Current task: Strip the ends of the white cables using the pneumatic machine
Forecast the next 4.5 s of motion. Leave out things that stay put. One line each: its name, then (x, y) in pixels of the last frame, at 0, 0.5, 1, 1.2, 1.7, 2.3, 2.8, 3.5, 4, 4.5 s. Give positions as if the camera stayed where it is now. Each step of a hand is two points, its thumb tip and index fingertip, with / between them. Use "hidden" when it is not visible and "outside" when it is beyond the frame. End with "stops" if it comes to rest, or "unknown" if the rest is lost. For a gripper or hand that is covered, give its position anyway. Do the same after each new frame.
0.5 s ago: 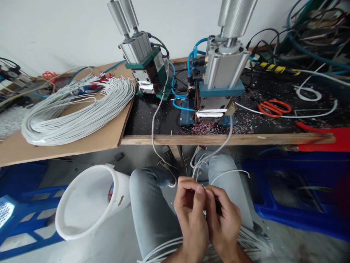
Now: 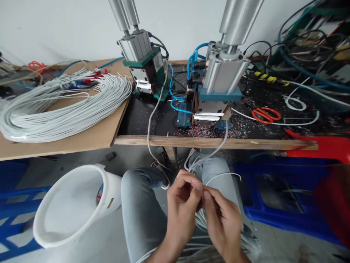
single white cable: (201, 191) (210, 165) (208, 147) (208, 146) (207, 147) (207, 150) (190, 182) hidden outside (188, 186)
left hand: (201, 181)/(202, 191) (190, 163)/(195, 164) (161, 176)/(160, 179) (153, 176)/(151, 180) (146, 181)/(147, 180) (145, 185)/(147, 182) (178, 194)/(183, 185) unknown
right hand: (203, 193)/(193, 186) (212, 159)/(209, 150) (211, 131)/(207, 120) (211, 129)/(206, 119) (211, 128)/(205, 119) (211, 130)/(206, 118) (201, 202)/(182, 201) unknown

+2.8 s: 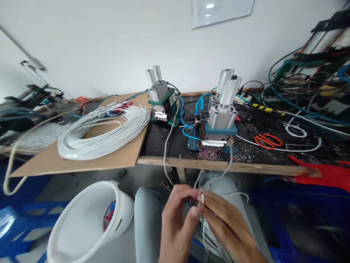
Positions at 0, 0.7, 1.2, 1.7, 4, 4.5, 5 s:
bundle of white cables: (211, 245) (211, 245) (211, 245) (211, 245) outside outside outside
single white cable: (203, 201) outside outside (201, 206) hidden hidden hidden

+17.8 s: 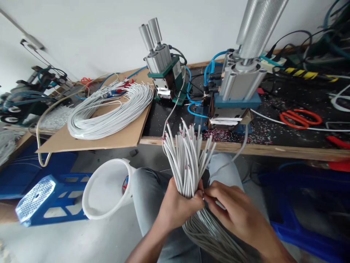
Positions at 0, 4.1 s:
bundle of white cables: (188, 183) (173, 182)
single white cable: (204, 197) (203, 179)
left hand: (200, 196)/(201, 193) (190, 204)/(191, 180)
right hand: (208, 197)/(208, 205) (224, 183)/(213, 175)

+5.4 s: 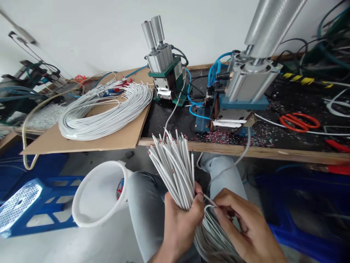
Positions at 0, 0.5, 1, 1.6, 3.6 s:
bundle of white cables: (183, 190) (191, 189) (183, 187) (185, 183) hidden
single white cable: (210, 201) (211, 203) (204, 198) (207, 195) (232, 160)
left hand: (204, 190)/(200, 195) (209, 200)/(208, 205) (203, 188)/(202, 197) (207, 184)/(207, 194) unknown
right hand: (213, 209)/(212, 217) (216, 205)/(214, 216) (206, 197)/(201, 200) (208, 197)/(201, 200) (234, 133)/(227, 125)

